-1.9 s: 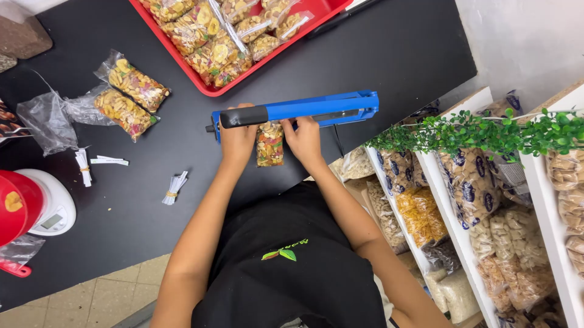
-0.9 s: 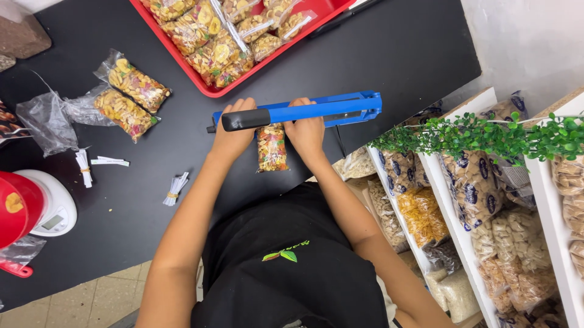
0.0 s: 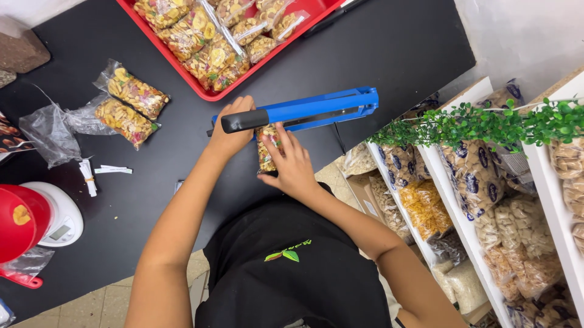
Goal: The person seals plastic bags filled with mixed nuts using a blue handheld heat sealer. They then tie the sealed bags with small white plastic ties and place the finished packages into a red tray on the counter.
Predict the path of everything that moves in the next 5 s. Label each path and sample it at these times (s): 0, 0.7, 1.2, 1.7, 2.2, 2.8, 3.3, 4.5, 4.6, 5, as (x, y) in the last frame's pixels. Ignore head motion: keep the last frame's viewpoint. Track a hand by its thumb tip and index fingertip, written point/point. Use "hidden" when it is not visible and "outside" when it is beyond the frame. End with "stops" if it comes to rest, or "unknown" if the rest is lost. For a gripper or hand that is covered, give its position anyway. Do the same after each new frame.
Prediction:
left hand: (253, 117)/(250, 117) (257, 120)/(258, 120) (253, 123)/(258, 111) (256, 122)/(263, 104) (253, 112)/(260, 107) (254, 120)/(255, 118) (254, 114)/(258, 109) stops
right hand: (260, 176)/(262, 135) (267, 167)/(260, 134) (267, 168)/(260, 135) (266, 167)/(258, 134) (269, 168)/(260, 136) (270, 169)/(260, 135) (268, 168)/(260, 136) (268, 164)/(260, 136) stops

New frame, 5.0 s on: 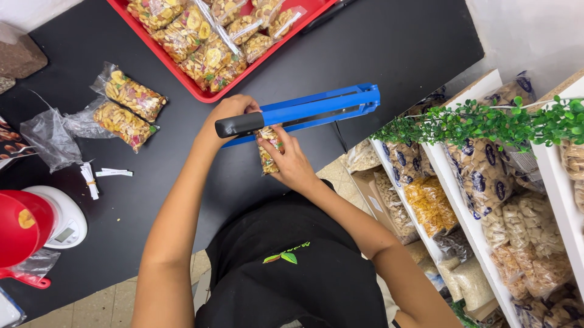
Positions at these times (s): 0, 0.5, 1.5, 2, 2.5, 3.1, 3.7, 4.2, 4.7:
left hand: (257, 115)/(257, 113) (263, 128)/(270, 119) (259, 142)/(274, 123) (250, 139)/(262, 124) (249, 141)/(268, 117) (250, 146)/(273, 119) (247, 143)/(265, 119) (241, 140)/(250, 111) (202, 114)/(223, 110)

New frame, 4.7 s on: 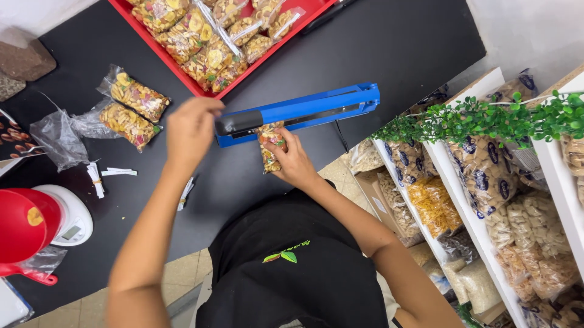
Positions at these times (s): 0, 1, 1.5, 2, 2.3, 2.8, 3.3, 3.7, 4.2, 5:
clear bag of mixed nuts: (271, 147) (271, 147) (271, 147) (272, 147) (271, 147) (271, 147) (270, 147) (271, 147) (271, 145) (253, 160)
left hand: (204, 112)/(225, 108) (240, 118)/(241, 108) (240, 121)/(241, 115) (238, 121)/(240, 116) (238, 121)/(240, 117) (239, 122)/(241, 117) (237, 115)/(238, 112) (203, 104)/(223, 104) (259, 117)/(252, 115) (241, 159)/(242, 158)
right hand: (268, 163)/(264, 143) (266, 162)/(265, 143) (267, 161)/(264, 142) (266, 160)/(263, 142) (265, 160)/(263, 142) (267, 161)/(263, 142) (268, 165)/(263, 143) (269, 166)/(263, 144) (267, 166)/(262, 146) (257, 174)/(249, 174)

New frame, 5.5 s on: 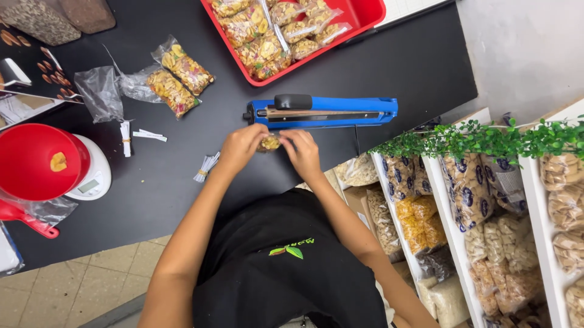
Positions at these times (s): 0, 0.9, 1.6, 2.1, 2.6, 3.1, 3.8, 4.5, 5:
clear bag of mixed nuts: (269, 143) (264, 140) (260, 141) (257, 140) (254, 143) (249, 144) (252, 142) (254, 141) (258, 136)
small white strip: (152, 135) (152, 135) (152, 135) (152, 135) (152, 135) (152, 135) (166, 129) (167, 130) (246, 150)
left hand: (265, 134)/(268, 132) (264, 129)/(262, 131) (262, 133)/(257, 133) (213, 159)/(210, 148) (213, 164)/(213, 155) (150, 142)/(149, 132) (158, 143)/(160, 133) (161, 139)/(160, 133) (241, 150)/(241, 147)
right hand: (280, 139)/(279, 133) (280, 133)/(276, 133) (272, 132)/(272, 130) (270, 129)/(269, 130) (264, 132)/(264, 129) (255, 151)/(251, 148) (259, 151)/(256, 147) (257, 157)/(253, 153) (248, 164)/(251, 156)

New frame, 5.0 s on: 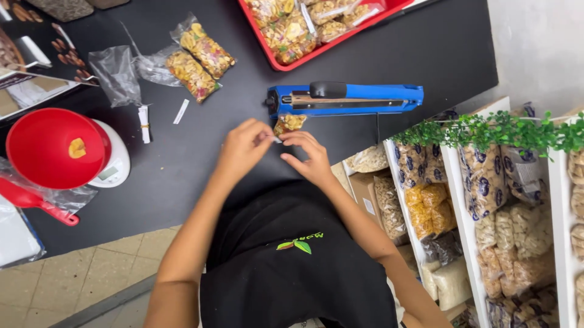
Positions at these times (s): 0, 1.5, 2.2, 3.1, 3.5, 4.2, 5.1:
small white strip: (276, 138) (302, 110) (300, 109) (294, 108) stops
left hand: (270, 139)/(271, 136) (285, 115)/(286, 113) (285, 113)/(285, 112) (283, 113)/(285, 107) (282, 112)/(284, 109) (286, 110)/(287, 109) (288, 108)/(289, 106)
right hand: (279, 153)/(282, 145) (310, 116)/(311, 114) (310, 110)/(307, 108) (300, 108)/(300, 107) (303, 108)/(299, 109) (299, 111)/(298, 109) (296, 109)/(296, 103)

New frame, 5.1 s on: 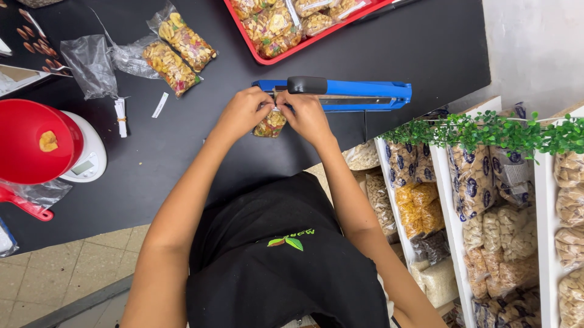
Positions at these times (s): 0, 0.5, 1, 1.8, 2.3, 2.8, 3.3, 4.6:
right hand: (279, 106)/(278, 101) (305, 112)/(304, 104) (297, 110)/(301, 98) (298, 110)/(289, 107) (297, 110)/(287, 112) (284, 112)/(283, 109) (280, 109)/(280, 108) (280, 105)/(282, 101)

